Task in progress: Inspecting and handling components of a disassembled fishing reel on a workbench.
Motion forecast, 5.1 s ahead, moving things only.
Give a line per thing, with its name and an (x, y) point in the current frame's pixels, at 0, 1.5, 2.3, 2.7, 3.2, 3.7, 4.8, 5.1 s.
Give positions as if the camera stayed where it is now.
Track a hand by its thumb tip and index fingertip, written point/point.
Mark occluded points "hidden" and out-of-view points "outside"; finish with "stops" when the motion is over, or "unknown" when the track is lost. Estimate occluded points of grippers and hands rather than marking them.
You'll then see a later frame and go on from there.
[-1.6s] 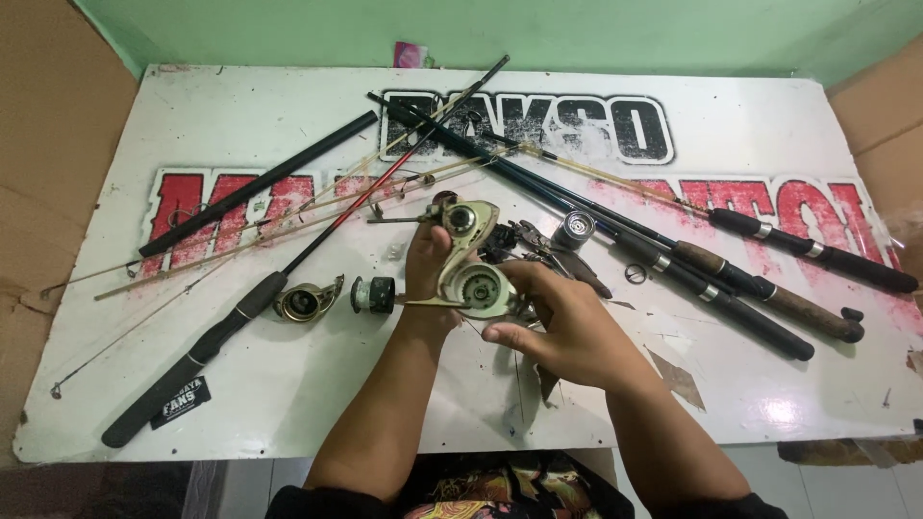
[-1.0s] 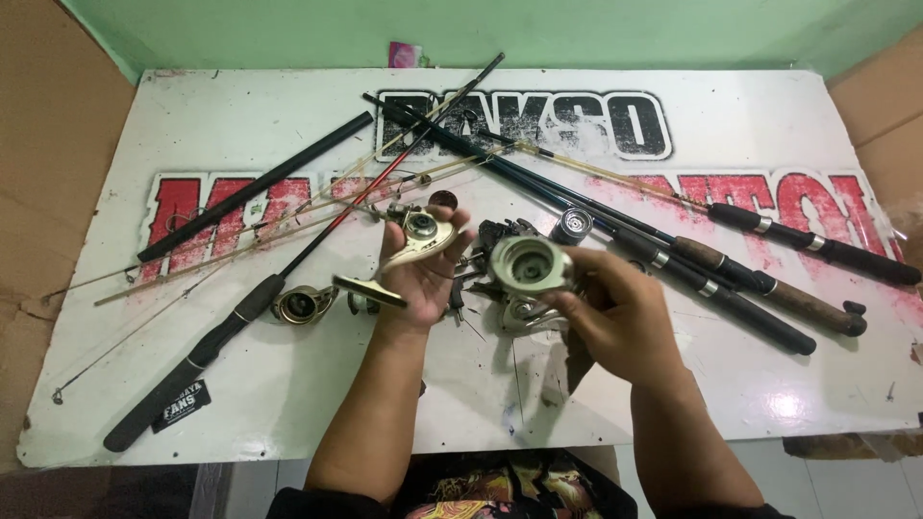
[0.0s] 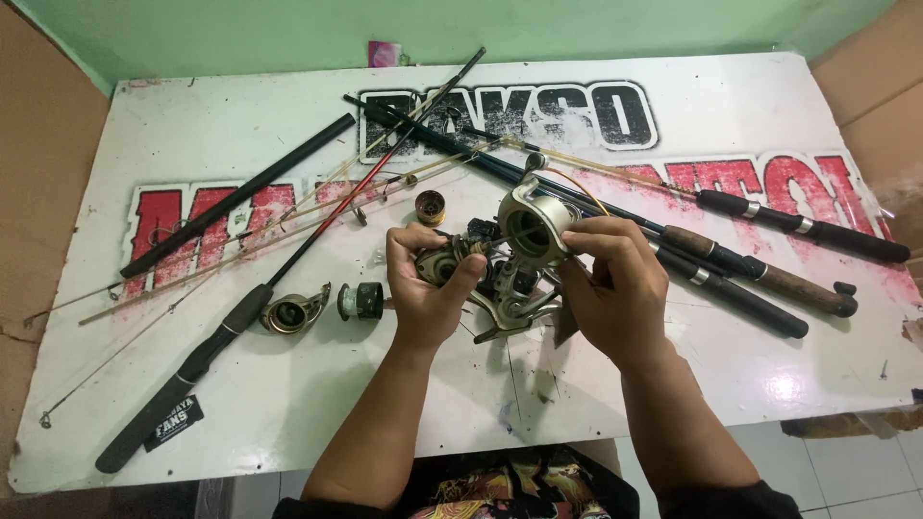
silver reel body with mounting foot: (450, 270) (464, 295) (480, 291) (473, 269) (475, 295) (483, 294) (482, 294) (461, 299)
silver reel rotor with gold bail wire: (534, 228) (478, 247) (478, 237) (488, 230) (494, 243) (501, 249) (497, 250) (472, 247)
left hand: (478, 256)/(437, 245) (442, 243)/(460, 209) (439, 251)/(474, 216) (451, 257)/(464, 216) (447, 249)/(477, 215) (451, 247)/(478, 228) (454, 264)/(468, 223) (428, 244)/(457, 215)
right hand: (562, 243)/(565, 240) (524, 269)/(539, 238) (497, 256)/(494, 210) (474, 290)/(498, 198) (483, 282)/(494, 210) (483, 274)/(501, 214) (485, 269)/(501, 211) (488, 286)/(493, 220)

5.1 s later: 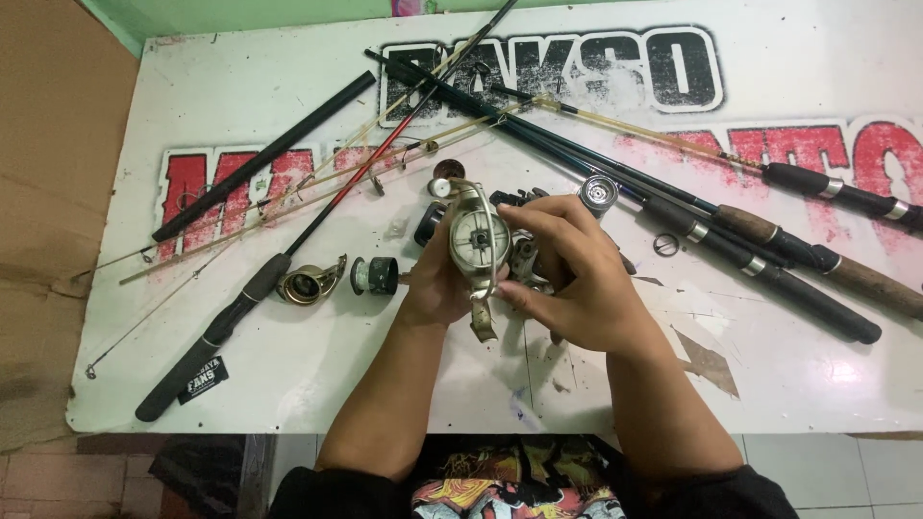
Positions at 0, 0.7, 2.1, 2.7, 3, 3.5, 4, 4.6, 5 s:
silver reel body with mounting foot: (476, 283) (501, 285) (471, 249) (470, 244) (473, 239) (475, 237) (489, 272) (455, 269) (487, 272)
silver reel rotor with gold bail wire: (479, 239) (506, 243) (497, 251) (499, 246) (495, 239) (501, 237) (498, 242) (495, 250) (514, 236)
left hand: (443, 222)/(476, 191) (458, 244)/(489, 210) (454, 275)/(476, 204) (469, 260)/(468, 210) (445, 232)/(469, 198) (468, 240)/(474, 195) (454, 228)/(481, 199) (455, 211)/(500, 222) (459, 220)/(489, 204)
right hand: (496, 281)/(502, 211) (486, 283)/(528, 210) (493, 270)/(509, 214) (486, 270)/(501, 212) (491, 268)/(503, 204) (498, 265)/(513, 204) (500, 264)/(508, 207) (499, 270)/(499, 213) (499, 266)/(518, 201)

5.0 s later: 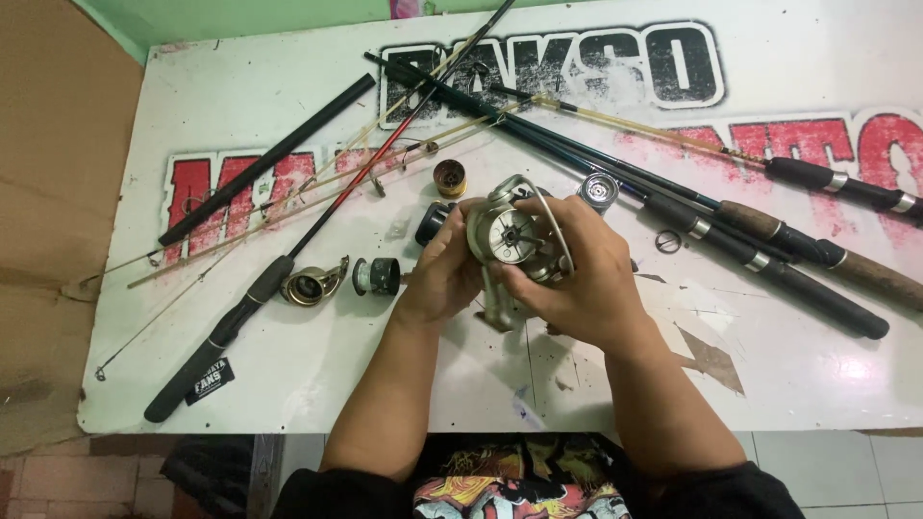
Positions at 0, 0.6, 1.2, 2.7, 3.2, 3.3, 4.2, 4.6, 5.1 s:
silver reel body with mounting foot: (487, 271) (478, 235) (458, 258) (463, 214) (471, 216) (473, 218) (475, 205) (462, 213) (462, 207)
silver reel rotor with gold bail wire: (512, 235) (512, 234) (498, 240) (497, 245) (488, 251) (488, 252) (503, 241) (491, 246) (491, 242)
left hand: (459, 219)/(489, 202) (471, 241)/(477, 203) (438, 205)/(488, 206) (458, 215)/(481, 190) (457, 211)/(478, 210) (458, 213)/(480, 215) (452, 221)/(482, 195) (443, 221)/(460, 182) (445, 220)/(466, 174)
right hand: (498, 265)/(516, 200) (501, 266)/(522, 201) (495, 263)/(503, 207) (498, 264)/(506, 216) (498, 272)/(495, 227) (503, 272)/(497, 228) (497, 265)/(511, 208) (490, 269)/(504, 215) (493, 266)/(503, 207)

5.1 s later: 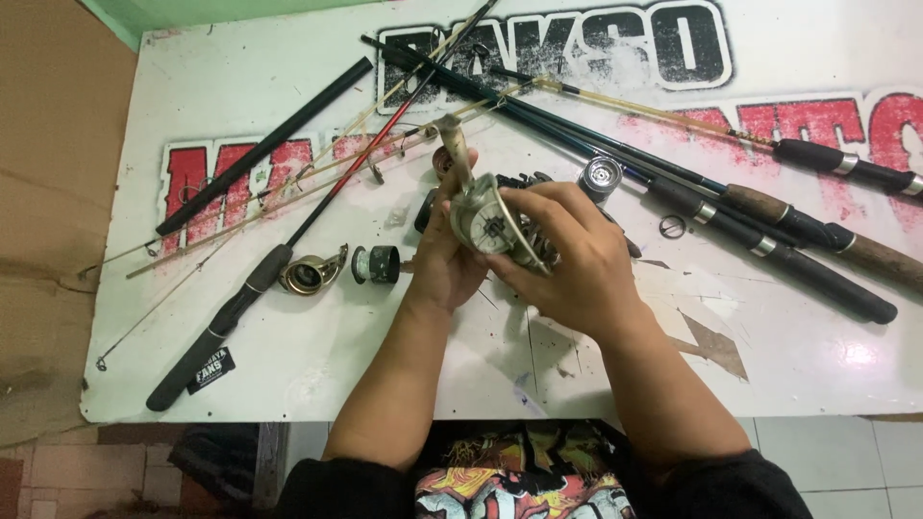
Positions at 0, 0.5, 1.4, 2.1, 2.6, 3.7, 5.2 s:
silver reel rotor with gold bail wire: (490, 226) (493, 242) (489, 246) (478, 230) (479, 235) (464, 224) (493, 238)
grey open-sided reel housing: hidden (544, 259) (544, 259) (544, 259) (544, 259) (537, 194) (533, 178)
left hand: (444, 205)/(465, 158) (451, 234)/(475, 178) (453, 229)/(469, 184) (440, 221)/(465, 180) (441, 221)/(467, 181) (431, 215)/(455, 175) (429, 203)/(469, 192)
right hand: (493, 251)/(503, 190) (485, 270)/(499, 203) (483, 302)/(497, 220) (592, 201)/(595, 148) (566, 223)/(569, 205) (543, 227)/(547, 203) (485, 258)/(497, 208)

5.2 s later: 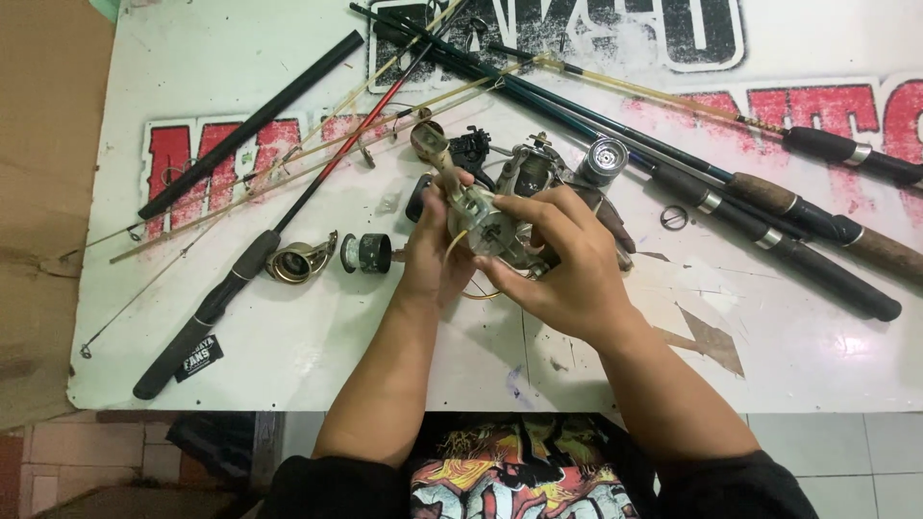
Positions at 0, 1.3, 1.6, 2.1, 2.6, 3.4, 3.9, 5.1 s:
silver reel body with mounting foot: (457, 195) (458, 179) (447, 181) (463, 199) (450, 200) (449, 213) (487, 191) (487, 193)
silver reel rotor with gold bail wire: (492, 231) (476, 215) (462, 219) (492, 236) (493, 240) (496, 238) (483, 239) (484, 236)
left hand: (424, 192)/(466, 179) (433, 191)/(469, 165) (429, 187)/(460, 162) (447, 208)/(473, 170) (443, 220)/(462, 175) (459, 226)/(448, 185) (443, 194)/(492, 178) (440, 198)/(473, 175)
right hand: (483, 251)/(496, 199) (479, 243)/(491, 185) (451, 263)/(473, 179) (477, 256)/(498, 197) (480, 257)/(499, 203) (478, 248)/(506, 201) (472, 257)/(491, 205) (478, 255)/(498, 209)

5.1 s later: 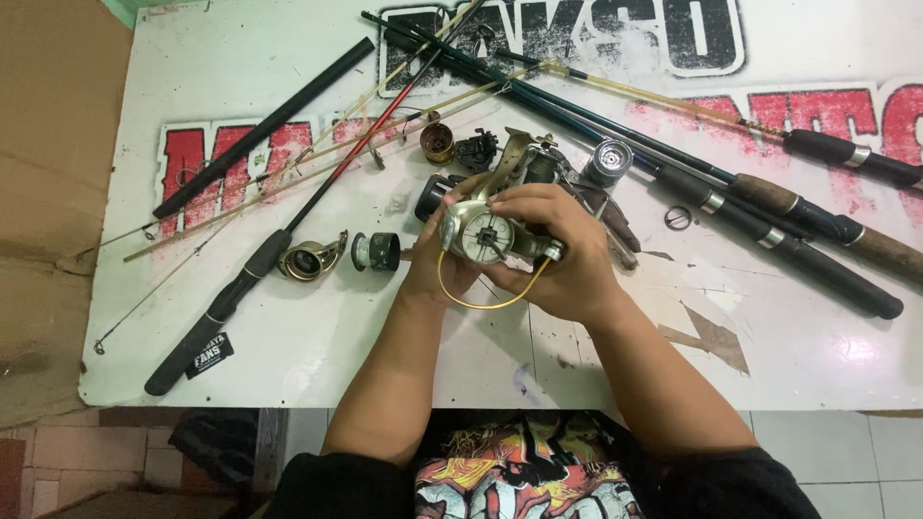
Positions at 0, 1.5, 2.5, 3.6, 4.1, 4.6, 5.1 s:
silver reel body with mounting foot: (489, 196) (449, 214) (453, 222) (448, 212) (451, 199) (459, 207) (457, 208)
left hand: (444, 201)/(476, 178) (470, 257)/(452, 205) (452, 225)/(470, 189) (445, 215)/(473, 191) (431, 207)/(472, 200) (431, 211)/(478, 204) (439, 194)/(465, 206)
right hand: (480, 256)/(499, 209) (478, 251)/(518, 205) (475, 239)/(509, 193) (474, 246)/(491, 202) (470, 255)/(494, 202) (474, 263)/(489, 204) (476, 267)/(489, 211)

